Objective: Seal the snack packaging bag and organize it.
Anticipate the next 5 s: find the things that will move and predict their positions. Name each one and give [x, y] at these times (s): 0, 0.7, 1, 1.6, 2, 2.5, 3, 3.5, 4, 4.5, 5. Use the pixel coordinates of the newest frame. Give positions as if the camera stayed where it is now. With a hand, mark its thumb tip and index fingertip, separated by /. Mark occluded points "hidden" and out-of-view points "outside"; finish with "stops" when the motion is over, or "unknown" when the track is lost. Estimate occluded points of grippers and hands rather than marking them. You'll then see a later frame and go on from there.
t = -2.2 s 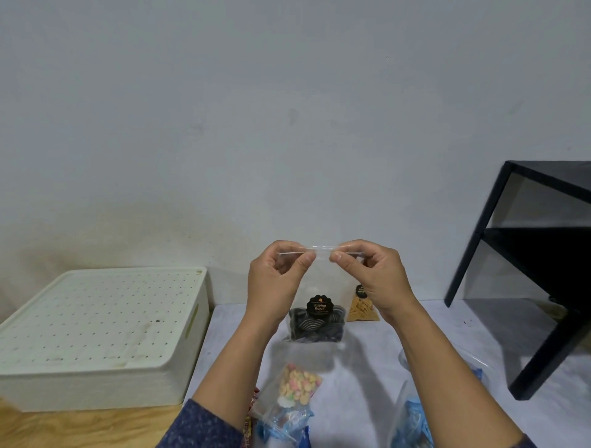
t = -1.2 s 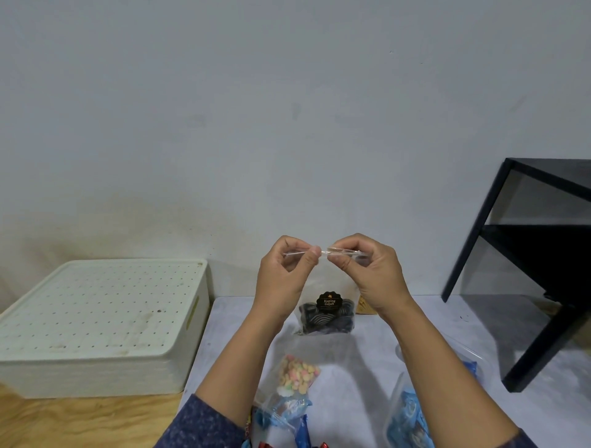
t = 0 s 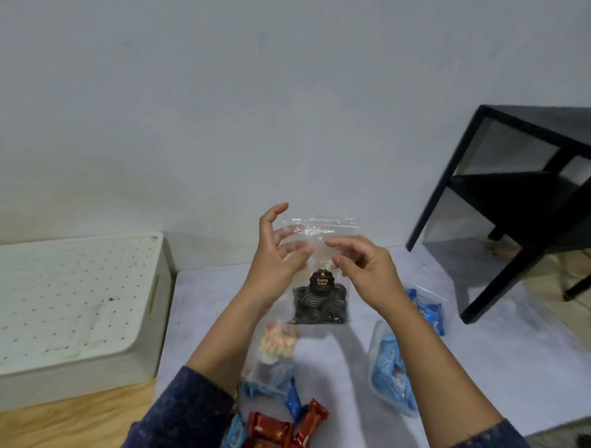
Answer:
zip bag of dark cookies: [320, 282] [337, 272] [335, 267] [334, 263] [336, 269] stops
zip bag of pastel snacks: [275, 351] [275, 351] [275, 351] [275, 351] [278, 348] [284, 331] [295, 261] [304, 263] [300, 273] [298, 282] [283, 295]
left hand: [311, 245]/[291, 207] [334, 253]/[338, 242] [332, 253]/[329, 234] [301, 281]/[297, 260] [268, 364]/[265, 344] [275, 327]/[270, 323] [271, 245]/[275, 245] [280, 227]/[286, 230] [296, 232]/[297, 235] [294, 245]/[292, 250] [265, 255]/[267, 257]
right hand: [334, 258]/[325, 242] [350, 251]/[341, 244] [353, 244]/[342, 235] [333, 276]/[329, 250] [280, 390]/[276, 354] [291, 337]/[290, 334] [321, 246]/[321, 245] [326, 232]/[328, 233] [317, 238]/[316, 242] [296, 248]/[298, 249] [285, 263]/[289, 228]

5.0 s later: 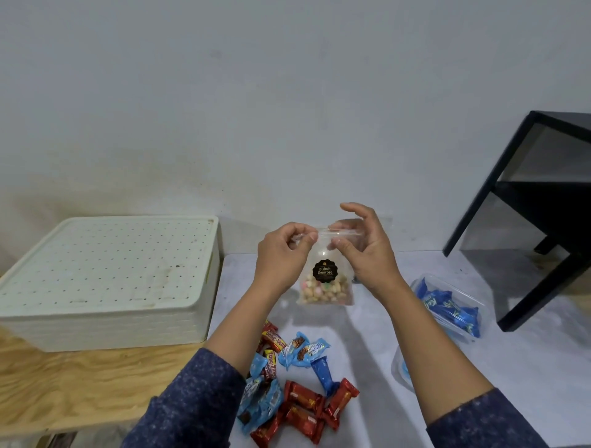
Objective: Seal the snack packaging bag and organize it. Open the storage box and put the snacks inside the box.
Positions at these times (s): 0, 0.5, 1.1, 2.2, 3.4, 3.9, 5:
zip bag of pastel snacks: [325, 272] [341, 262] [330, 269] [328, 262] stops
white perforated box lid: [115, 263] [115, 263] [115, 263] [115, 263] [125, 260] [54, 232] outside
left hand: [315, 232]/[317, 233] [331, 237]/[320, 211] [321, 257]/[330, 248] [207, 262]/[184, 257] [152, 280]/[119, 283] [63, 295]/outside outside
right hand: [333, 239]/[340, 207] [344, 252]/[340, 237] [343, 255]/[335, 248] [262, 256]/[270, 233] [170, 271]/[188, 243] [84, 285]/[114, 238] outside

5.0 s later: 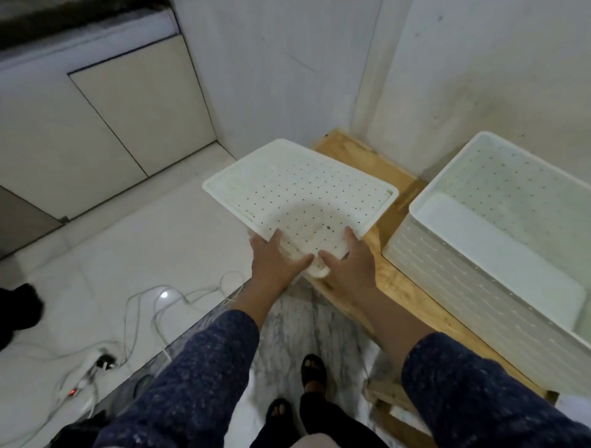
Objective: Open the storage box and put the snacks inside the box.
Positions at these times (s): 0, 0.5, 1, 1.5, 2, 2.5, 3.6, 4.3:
white perforated box lid: [300, 199] [314, 203] stops
left hand: [314, 254]/[277, 228] [312, 263]/[300, 243] [335, 305]/[332, 276] outside outside outside outside outside
right hand: [321, 248]/[351, 226] [351, 270]/[363, 255] [393, 344]/[409, 332] outside outside outside outside outside

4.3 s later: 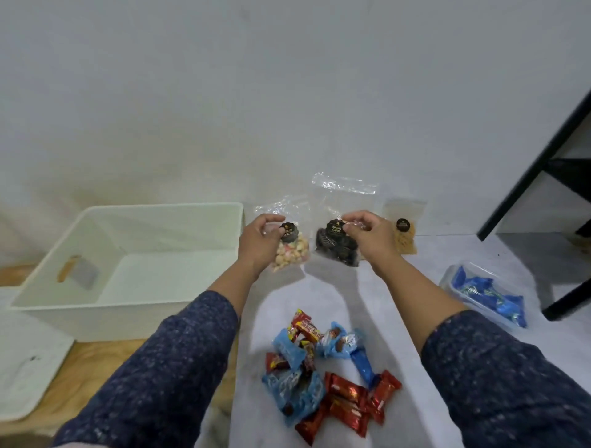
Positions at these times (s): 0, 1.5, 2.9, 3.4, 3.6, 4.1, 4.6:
zip bag of dark cookies: [339, 231] [213, 242] stops
zip bag of pastel snacks: [288, 239] [182, 250] [177, 253] stops
small zip bag of yellow snacks: [356, 235] [356, 235] [356, 235] [360, 237] [359, 245] [361, 251] [328, 237]
zip bag of orange crackers: [403, 230] [403, 230] [403, 230] [396, 229] [396, 235] [396, 242] [375, 239]
left hand: [281, 229]/[285, 219] [169, 241]/[174, 232] [301, 224]/[291, 210] [360, 233]/[351, 230] [360, 228]/[353, 226] [366, 239]/[364, 229] [322, 223]/[335, 219]
right hand: [346, 227]/[342, 218] [220, 236]/[212, 230] [359, 234]/[365, 228] [404, 235]/[402, 231] [403, 225]/[403, 220] [396, 228]/[400, 222] [379, 221]/[379, 216]

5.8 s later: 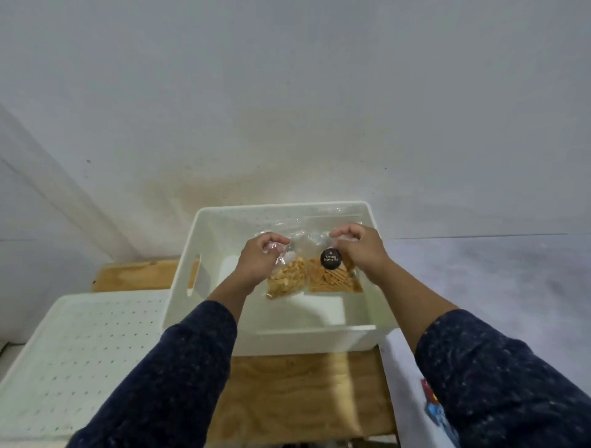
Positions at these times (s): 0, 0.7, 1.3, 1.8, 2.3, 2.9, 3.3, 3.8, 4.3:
small zip bag of yellow snacks: [285, 270] [298, 266] stops
left hand: [279, 248]/[290, 244] [294, 234]/[298, 225] [325, 221]/[311, 204] [486, 272]/[456, 245] outside outside outside outside outside
right hand: [336, 244]/[332, 237] [340, 235]/[334, 226] [370, 228]/[374, 207] [562, 281]/[555, 254] outside outside outside outside outside

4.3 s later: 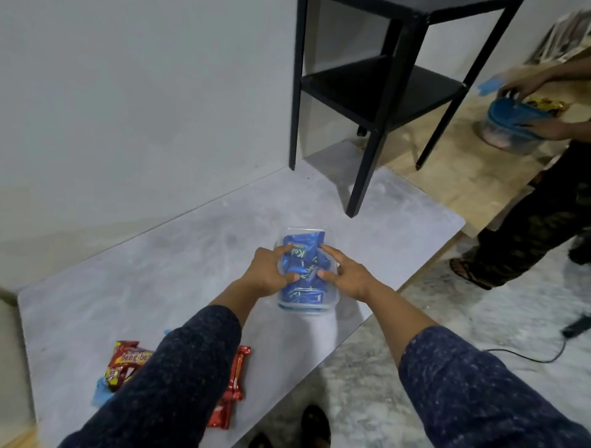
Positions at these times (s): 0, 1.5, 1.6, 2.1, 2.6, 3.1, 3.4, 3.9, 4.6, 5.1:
clear tub of dark blue snacks: [305, 267] outside outside outside outside outside stops
clear tub of light blue snacks: [306, 300] outside outside outside outside outside stops
handful of light blue wrapped candies: [137, 436] [137, 436] [137, 436] [137, 436] [137, 436] [137, 436] [137, 436] [137, 436] [141, 409] [130, 410]
handful of red and blue wrapped candies: [231, 383] [231, 383] [231, 383] [231, 383] [231, 383] [231, 383] [231, 383] [231, 383] [208, 368] [208, 355]
left hand: [298, 277]/[287, 247] outside outside outside outside outside outside outside [157, 415]/[134, 396] [145, 414]/[127, 402]
right hand: [316, 271]/[321, 246] outside outside outside outside outside outside outside [176, 423]/[182, 384] [202, 380]/[203, 358]

